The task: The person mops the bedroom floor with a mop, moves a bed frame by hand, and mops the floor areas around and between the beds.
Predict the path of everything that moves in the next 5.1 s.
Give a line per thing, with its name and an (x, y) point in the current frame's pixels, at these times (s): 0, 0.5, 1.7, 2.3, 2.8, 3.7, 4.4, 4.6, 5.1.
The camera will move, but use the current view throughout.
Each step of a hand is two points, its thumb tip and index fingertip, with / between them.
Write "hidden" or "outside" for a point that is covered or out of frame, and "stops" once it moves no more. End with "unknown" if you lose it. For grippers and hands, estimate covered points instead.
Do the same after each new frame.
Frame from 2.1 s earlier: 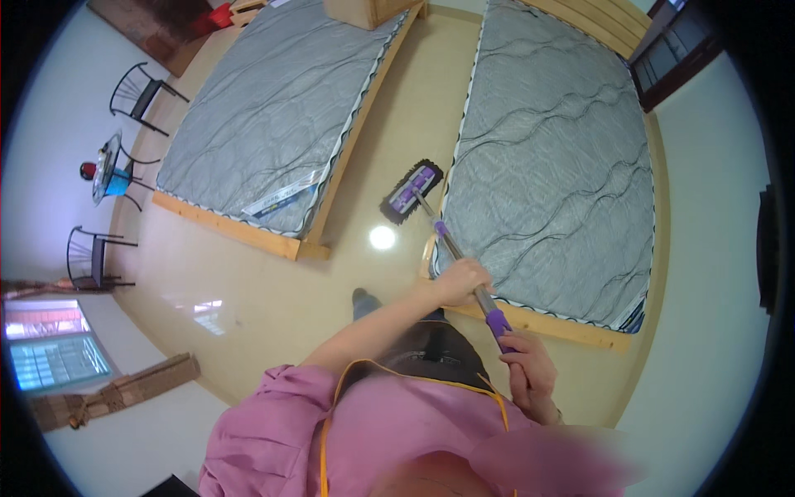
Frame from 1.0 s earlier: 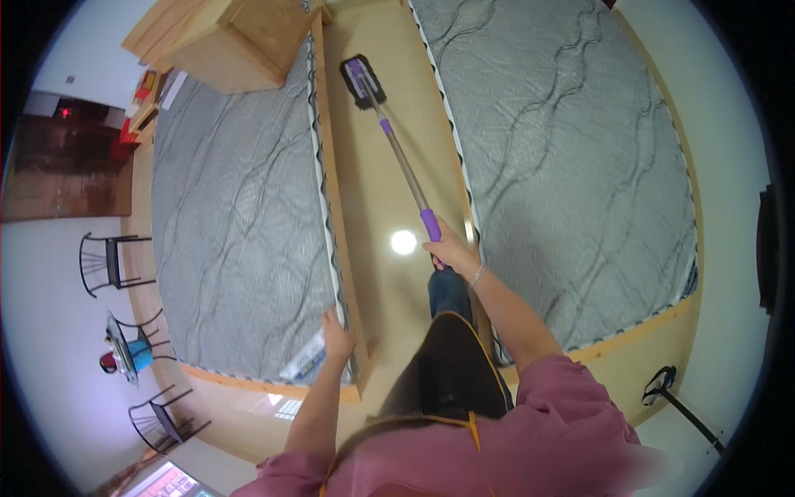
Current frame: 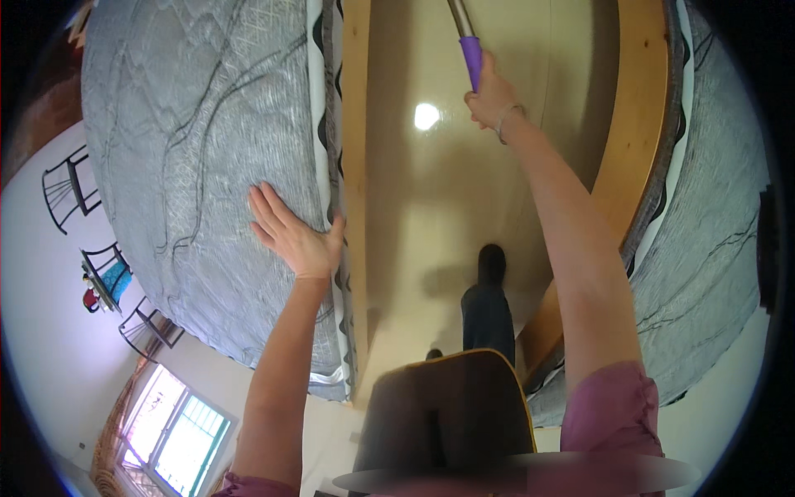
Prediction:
purple flat mop with metal handle: (460, 15) (392, 44) (465, 339) (501, 250) (454, 412) outside outside outside outside
left hand: (335, 214)/(263, 187) (331, 207)/(262, 182) (493, 379)/(494, 376) (494, 249)/(498, 243) (488, 408)/(475, 402) (458, 457)/(450, 458) (481, 467)/(479, 465) (475, 470)/(475, 470) (497, 477)/(496, 480)
right hand: (476, 99)/(485, 57) (484, 263)/(493, 225) (521, 485)/(526, 479) (547, 414)/(561, 395) outside/(562, 496) outside outside outside outside

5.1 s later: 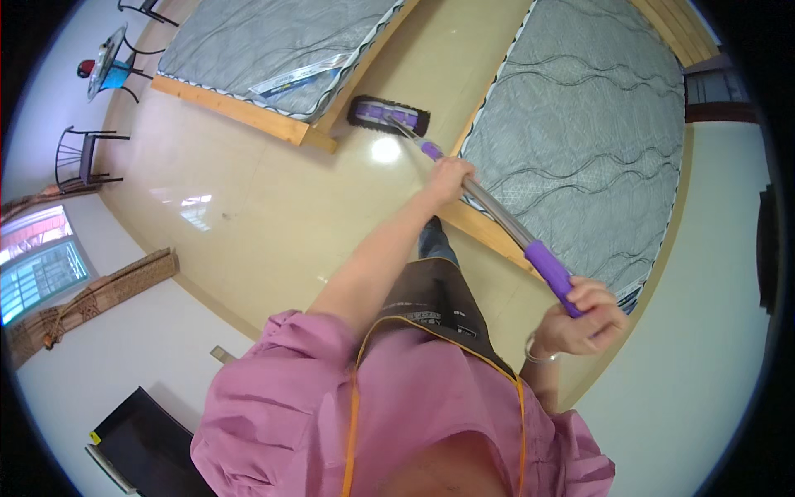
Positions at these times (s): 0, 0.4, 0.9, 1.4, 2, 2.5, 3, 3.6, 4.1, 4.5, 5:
purple flat mop with metal handle: (431, 150) (426, 127) (441, 150) (364, 240) (330, 281) (355, 286) (344, 290) (472, 348) (378, 346) (307, 330) (370, 340)
left hand: (469, 182)/(470, 179) (455, 159)/(447, 159) (485, 171)/(478, 172) (417, 240)/(417, 234) (438, 240)/(428, 241) (465, 291)/(459, 281) (420, 266)/(419, 265) (545, 325)/(544, 316) (439, 323)/(435, 317) (379, 315)/(376, 310) (445, 324)/(442, 320)
right hand: (611, 305)/(600, 307) (607, 214)/(607, 225) (675, 249)/(659, 259) (577, 288)/(573, 294) (483, 454)/(498, 439) (580, 411)/(588, 376) (493, 358)/(493, 353) (634, 379)/(634, 376) (507, 382)/(499, 364) (419, 376)/(413, 358) (522, 440)/(503, 393)

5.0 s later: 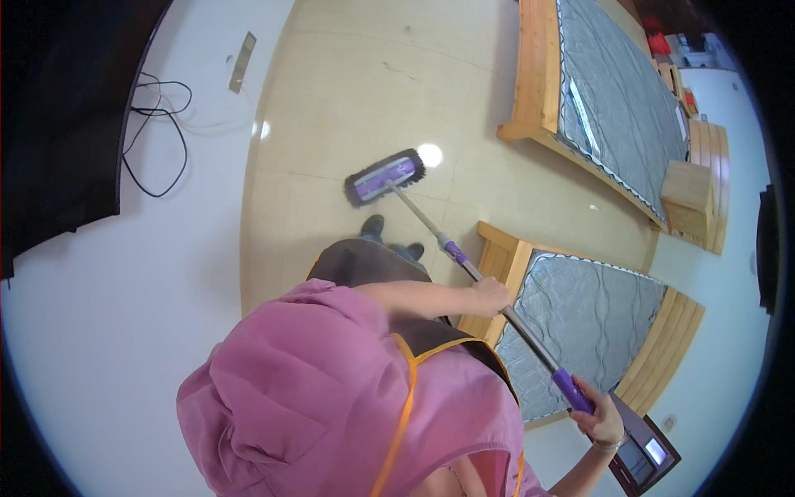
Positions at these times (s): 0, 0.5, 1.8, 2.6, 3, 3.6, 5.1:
purple flat mop with metal handle: (453, 251) (371, 126) (479, 193) (492, 55) (480, 19) outside outside
left hand: (495, 310)/(496, 306) (394, 163)/(398, 154) (491, 263)/(493, 263) (521, 135)/(520, 133) (518, 98)/(517, 97) outside outside
right hand: (572, 417)/(576, 380) (450, 263)/(442, 260) (540, 378)/(545, 351) (588, 177)/(578, 157) (588, 109)/(575, 98) outside outside

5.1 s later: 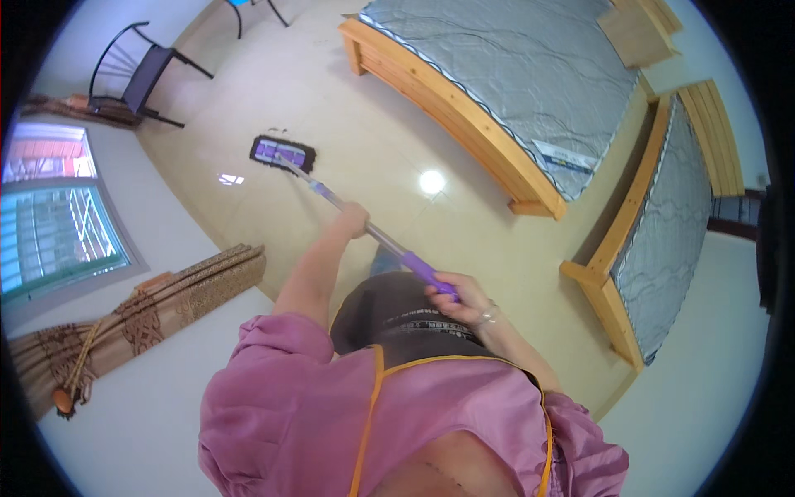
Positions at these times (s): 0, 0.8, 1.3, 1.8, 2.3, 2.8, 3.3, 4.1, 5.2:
purple flat mop with metal handle: (323, 190) (536, 280) (492, 204) (419, 137) (376, 153) (498, 244) (534, 267) (525, 321) (408, 191)
left hand: (363, 232)/(360, 226) (545, 331)/(546, 329) (513, 263)/(508, 260) (447, 171)/(438, 169) (419, 178)/(406, 182) (531, 304)/(529, 298) (533, 326)/(535, 322) (528, 392)/(528, 386) (434, 248)/(434, 245)
right hand: (438, 274)/(432, 282) (584, 430)/(596, 412) (549, 367)/(556, 343) (480, 262)/(478, 234) (477, 254)/(468, 232) (607, 415)/(609, 403) (568, 430)/(571, 424) outside/(577, 495) (507, 342)/(506, 332)

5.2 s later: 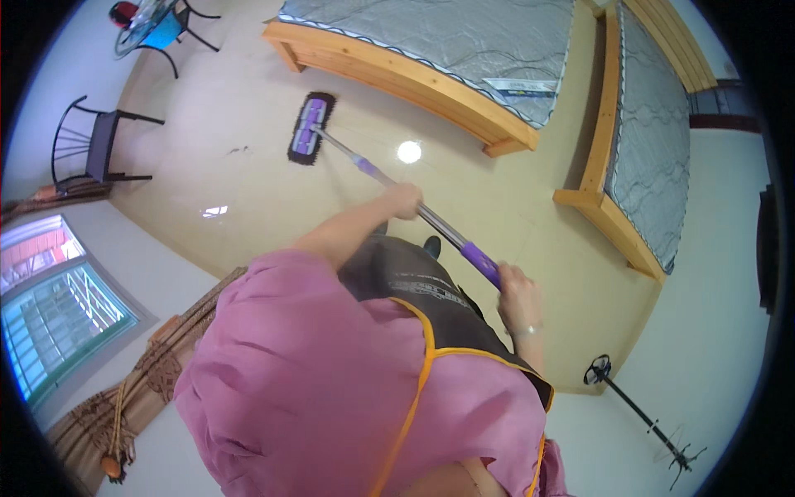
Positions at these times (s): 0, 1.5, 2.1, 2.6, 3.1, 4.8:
purple flat mop with metal handle: (364, 164) (327, 137) (436, 145) (483, 218) (336, 172) (603, 324)
left hand: (412, 211)/(411, 209) (383, 162)/(374, 164) (497, 173)/(487, 176) (533, 280)/(533, 274) (388, 211)/(386, 206) (566, 335)/(561, 327)
right hand: (508, 284)/(503, 274) (455, 223)/(453, 204) (572, 262)/(565, 237) (629, 368)/(634, 341) (488, 274)/(484, 261) (620, 420)/(613, 423)

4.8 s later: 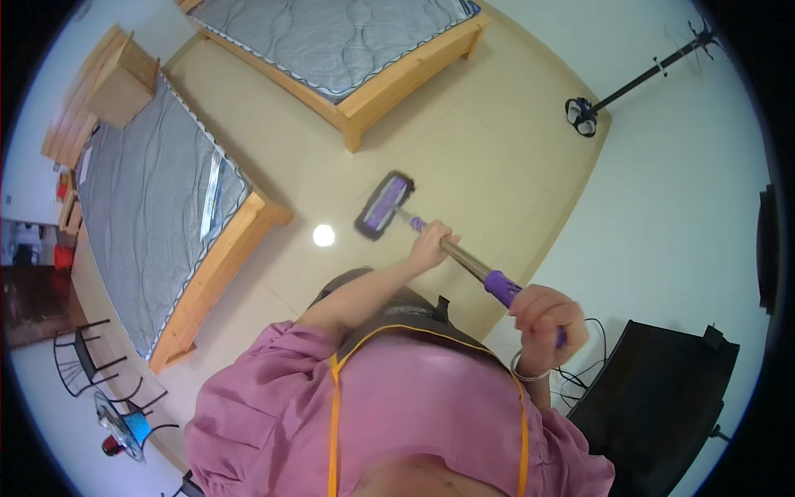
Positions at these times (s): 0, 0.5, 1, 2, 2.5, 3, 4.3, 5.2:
purple flat mop with metal handle: (419, 225) (437, 116) (450, 85) (404, 177) (343, 279) (337, 128) (208, 78) (193, 87)
left hand: (456, 239)/(445, 242) (460, 155)/(460, 150) (477, 109)/(467, 113) (425, 172)/(419, 177) (373, 258)/(365, 257) (384, 126)/(379, 126) (250, 92)/(247, 83) (188, 117)/(169, 113)
right hand: (544, 312)/(540, 326) (526, 187)/(527, 173) (562, 89)/(559, 85) (512, 73)/(505, 75) (405, 156)/(405, 161) (445, 23)/(451, 24) (254, 82)/(258, 82) (220, 101)/(218, 95)

